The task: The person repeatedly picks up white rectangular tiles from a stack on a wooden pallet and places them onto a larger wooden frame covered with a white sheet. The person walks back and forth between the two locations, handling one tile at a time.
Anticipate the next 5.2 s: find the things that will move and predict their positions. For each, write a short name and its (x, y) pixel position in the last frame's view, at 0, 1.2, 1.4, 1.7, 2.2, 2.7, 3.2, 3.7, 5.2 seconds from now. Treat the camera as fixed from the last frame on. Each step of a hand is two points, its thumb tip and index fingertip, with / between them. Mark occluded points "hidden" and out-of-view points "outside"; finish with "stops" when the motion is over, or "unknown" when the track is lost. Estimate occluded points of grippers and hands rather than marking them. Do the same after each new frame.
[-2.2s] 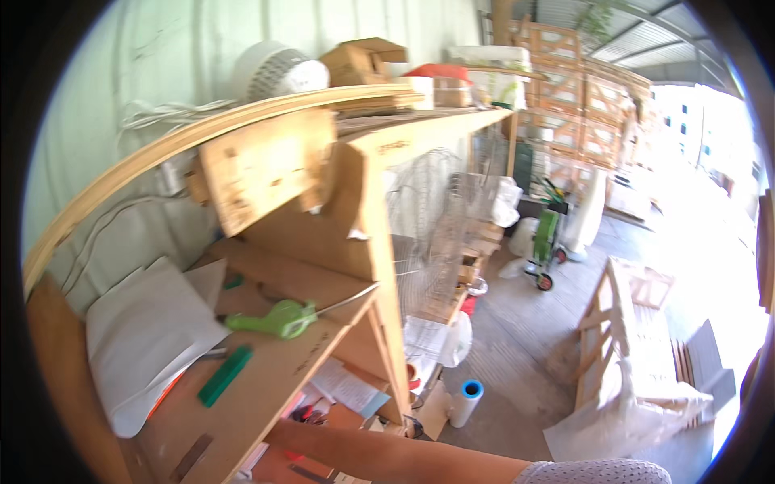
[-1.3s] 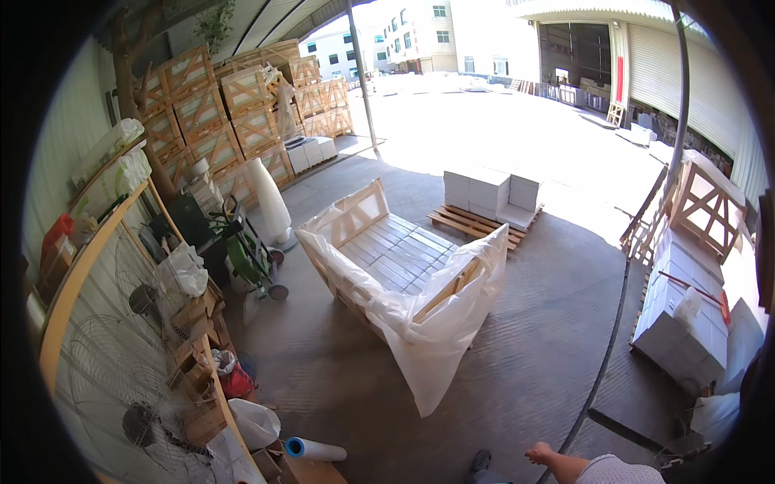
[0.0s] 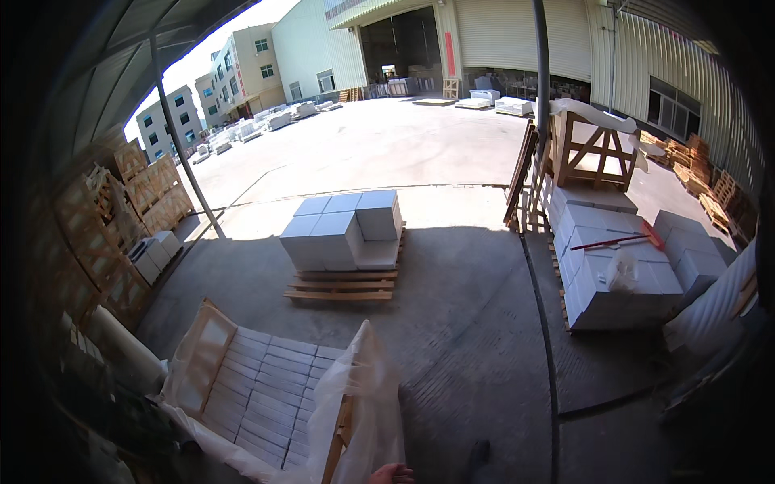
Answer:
left hand: (395, 464)/(405, 466) (393, 304)/(402, 308) (387, 291)/(395, 295) (389, 282)/(396, 286) (384, 289)/(388, 293) (373, 275)/(377, 280) (380, 242)/(383, 245) (401, 241)/(405, 244) (391, 267)/(395, 274)
right hand: outside (511, 358)/(511, 363) (505, 341)/(507, 345) (474, 295)/(475, 300) (453, 254)/(455, 257) (448, 229)/(450, 232) (431, 212)/(433, 215) (404, 231)/(407, 235) (398, 247)/(400, 253)

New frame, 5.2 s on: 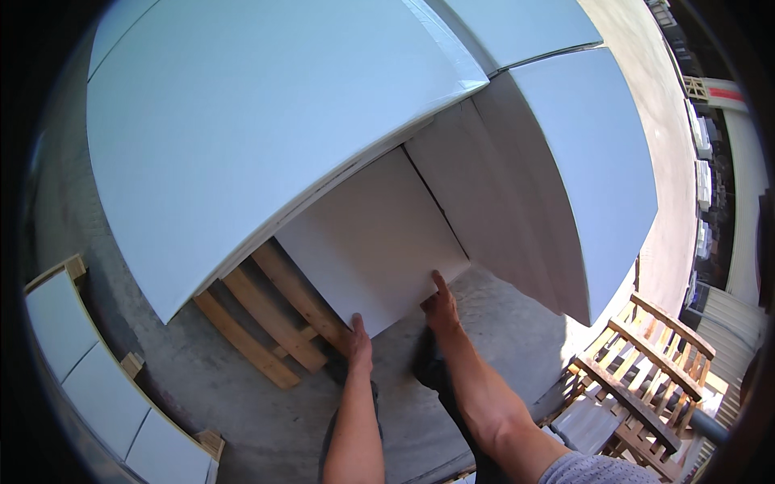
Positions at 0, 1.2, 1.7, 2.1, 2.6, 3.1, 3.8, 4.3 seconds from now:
white boxed tile: (369, 242) (377, 259) (383, 312) (384, 337) outside outside hidden hidden
left hand: (357, 315)/(353, 317) (342, 324)/(341, 323) (341, 369)/(351, 359) (343, 382)/(358, 375) outside outside outside unknown
right hand: (439, 273)/(429, 280) (469, 273)/(456, 264) (494, 293)/(477, 292) (465, 301)/(474, 311) (496, 431)/(509, 424) outside unknown

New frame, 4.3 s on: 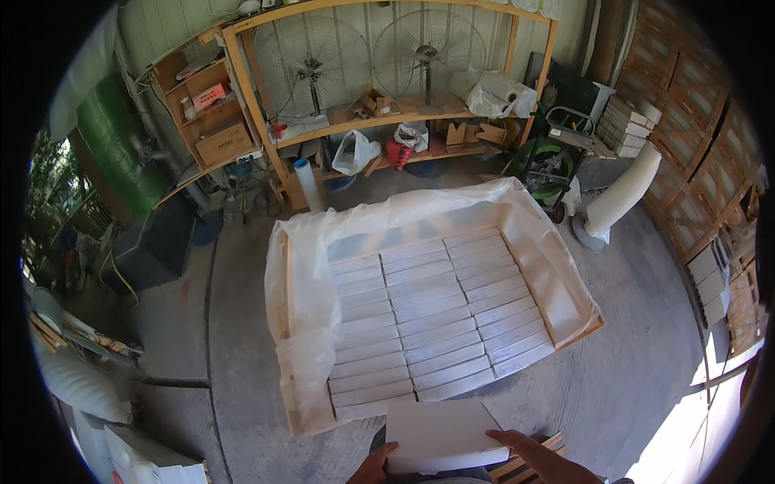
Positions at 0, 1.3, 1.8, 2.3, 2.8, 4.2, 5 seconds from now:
white boxed tile: (443, 436) (359, 290) (354, 284) (349, 277) (347, 281) (342, 245) (352, 264)
white plastic sheet: (387, 224) (387, 224) (387, 224) (387, 224) (354, 219) stops
left hand: (398, 445)/(401, 444) (318, 294)/(325, 299) (335, 315)/(344, 318) (305, 294)/(304, 292) (286, 260)/(282, 261) (304, 229)/(295, 223) (304, 256)/(292, 242)
right hand: (488, 431)/(491, 441) (388, 267)/(396, 280) (383, 247)/(392, 259) (377, 239)/(385, 253) (379, 241)/(383, 251) (370, 228)/(380, 234) (388, 240)/(387, 244)

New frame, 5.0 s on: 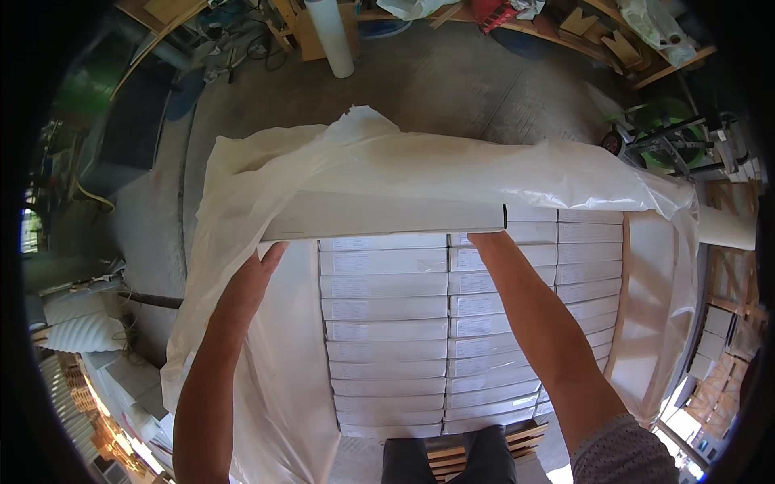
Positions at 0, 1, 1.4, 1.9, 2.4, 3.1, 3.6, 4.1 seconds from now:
white boxed tile: (387, 215) (389, 210) (379, 210) (383, 217) (357, 217) (368, 216) (436, 243) (436, 243)
left hand: (282, 247)/(252, 209) (279, 232)/(265, 213) (269, 230)/(252, 213) (292, 243)/(262, 210) (273, 232)/(256, 213) (259, 230)/(238, 199) (404, 432)/(394, 415) (401, 427)/(395, 418)
right hand: (470, 189)/(463, 189) (456, 212)/(472, 203) (453, 196)/(467, 194) (476, 248)/(470, 248) (387, 195)/(382, 208) (470, 428)/(463, 431) (513, 443)/(507, 445) (522, 472)/(515, 473)

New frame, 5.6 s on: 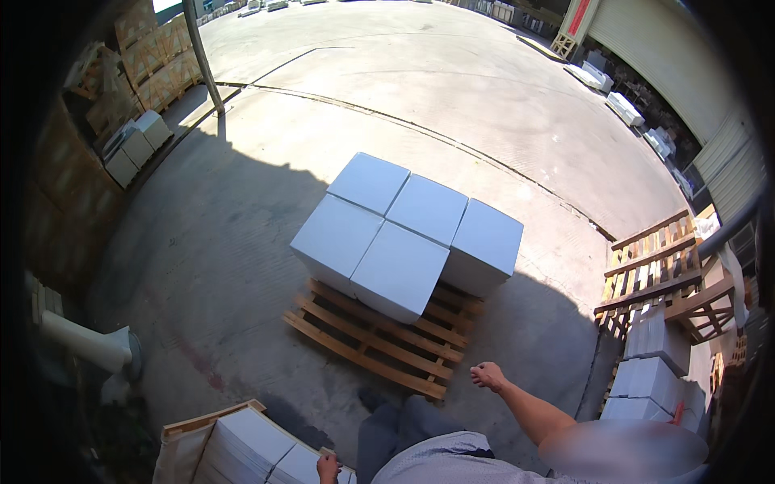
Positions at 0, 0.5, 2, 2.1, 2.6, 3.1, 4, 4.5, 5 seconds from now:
white boxed tile: (398, 271) (398, 271) (396, 271) (397, 271) (398, 294) (405, 307) (381, 426) (306, 463) (293, 471)
left hand: (334, 455)/(336, 457) (354, 393)/(357, 397) (398, 307)/(401, 319) (398, 306)/(402, 317) (385, 324)/(383, 334) (377, 323)/(380, 336) (376, 469)/(387, 459) outside unknown
right hand: (473, 369)/(473, 374) (479, 321)/(483, 321) (427, 253)/(435, 243) (428, 252)/(436, 243) (436, 283)/(448, 280) (435, 287)/(441, 304) (372, 396)/(387, 389) (280, 438)/(288, 423) (253, 468)/(258, 450)

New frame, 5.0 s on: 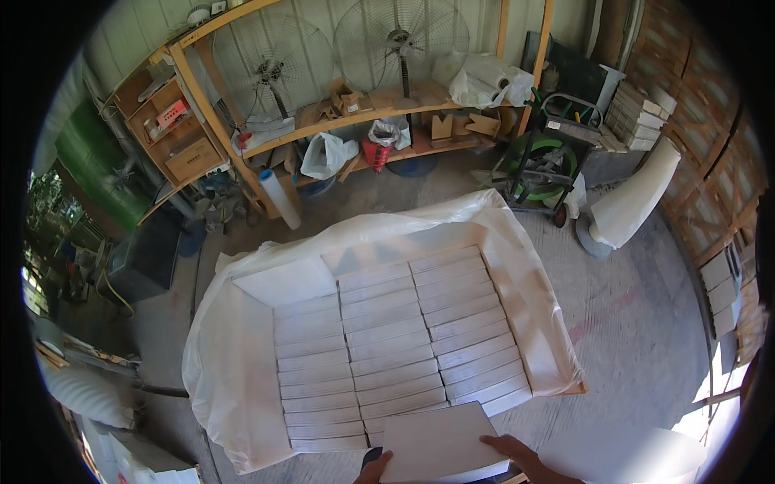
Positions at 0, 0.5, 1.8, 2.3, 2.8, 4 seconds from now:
white boxed tile: (441, 444) (401, 340) (372, 264) (366, 268) (368, 263) hidden
right hand: (481, 438)/(489, 448) (436, 329)/(445, 344) (402, 232)/(414, 241) (400, 235)/(414, 241) (436, 372)/(436, 382) outside

